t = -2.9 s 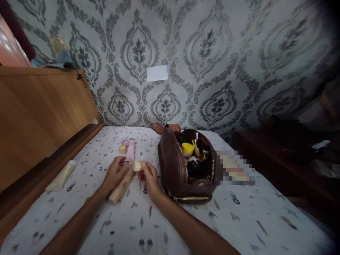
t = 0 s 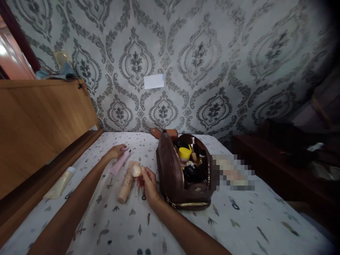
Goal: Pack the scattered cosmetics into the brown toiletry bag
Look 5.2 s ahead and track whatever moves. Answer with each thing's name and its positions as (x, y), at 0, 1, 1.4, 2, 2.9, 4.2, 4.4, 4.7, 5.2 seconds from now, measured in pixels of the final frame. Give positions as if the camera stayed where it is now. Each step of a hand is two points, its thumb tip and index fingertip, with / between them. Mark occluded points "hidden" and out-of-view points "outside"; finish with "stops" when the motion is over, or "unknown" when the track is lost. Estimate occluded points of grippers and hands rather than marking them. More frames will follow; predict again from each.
large peach cosmetic tube: (127, 184) (127, 184) (127, 184) (127, 184) (127, 184) (125, 189) (125, 185) (124, 179) (119, 182)
small pink jar: (124, 149) hidden hidden (118, 153) (121, 151) (119, 154) stops
left hand: (125, 150)/(126, 148) (119, 162)/(122, 155) (120, 158)/(122, 155) (120, 158)/(120, 151) (118, 155)/(120, 151) (127, 175)/(126, 170) (129, 184)/(130, 175) (122, 183)/(125, 177) (134, 179)/(135, 178)

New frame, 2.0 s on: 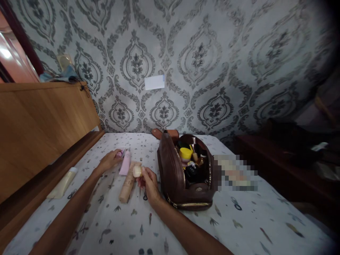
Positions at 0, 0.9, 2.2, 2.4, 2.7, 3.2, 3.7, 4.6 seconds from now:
small cream jar with gold lid: (137, 171) (136, 171) (137, 171) (137, 171) (137, 171) (141, 169) (137, 174) (139, 162)
large peach cosmetic tube: (127, 185) (127, 185) (127, 189) (126, 185) (125, 179) (120, 182) (115, 185) hidden
left hand: (122, 158)/(121, 152) (119, 155)/(121, 152) (128, 175)/(127, 170) (131, 185)/(131, 175) (124, 183)/(126, 177) (136, 179)/(137, 178) (131, 179)/(134, 178) (136, 169)/(135, 158)
right hand: (142, 167)/(139, 174) (142, 167)/(139, 174) (142, 167)/(140, 174) (142, 167)/(139, 174) (142, 167)/(139, 174) (145, 167)/(142, 172) (141, 170)/(140, 173) (143, 160)/(142, 160)

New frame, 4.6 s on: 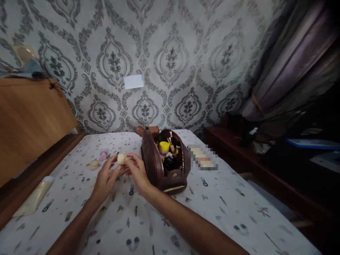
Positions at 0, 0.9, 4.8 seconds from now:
small cream jar with gold lid: (122, 159) (156, 120) (154, 138)
left hand: (118, 166)/(118, 156) (141, 188)/(144, 181) unknown
right hand: (125, 156)/(124, 156) (157, 120)/(156, 119) (110, 214)/(111, 209)

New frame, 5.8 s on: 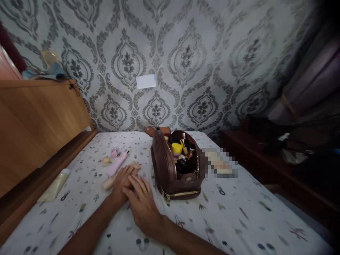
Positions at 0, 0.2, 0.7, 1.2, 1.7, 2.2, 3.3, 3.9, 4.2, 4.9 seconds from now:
left hand: (135, 177)/(138, 172) (125, 168)/(127, 167) (124, 168)/(123, 167) (120, 175)/(118, 173) (116, 168)/(114, 167) (114, 167)/(117, 164) (107, 163)/(108, 157) (118, 167)/(117, 167) (117, 168)/(117, 162) (102, 160)/(104, 157)
right hand: (133, 202)/(122, 189) (136, 201)/(125, 186) (134, 198)/(126, 188) (132, 198)/(128, 194) (128, 190)/(123, 186) (127, 190)/(122, 186) (128, 189)/(122, 186) (128, 189)/(122, 188) (128, 189)/(122, 188) (131, 185)/(125, 180)

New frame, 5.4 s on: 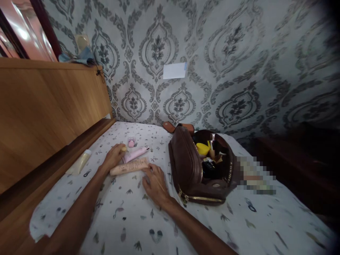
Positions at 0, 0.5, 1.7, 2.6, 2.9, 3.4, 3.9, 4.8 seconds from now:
small cream jar with gold lid: (124, 149) (123, 149) (141, 153) (145, 156) stops
left hand: (123, 152)/(126, 146) (124, 151)/(125, 149) (139, 157)/(139, 148) (144, 160)/(146, 153) stops
right hand: (145, 179)/(141, 171) (145, 180)/(141, 173) (139, 158)/(141, 154) (145, 157)/(145, 155) (148, 155)/(145, 155) stops

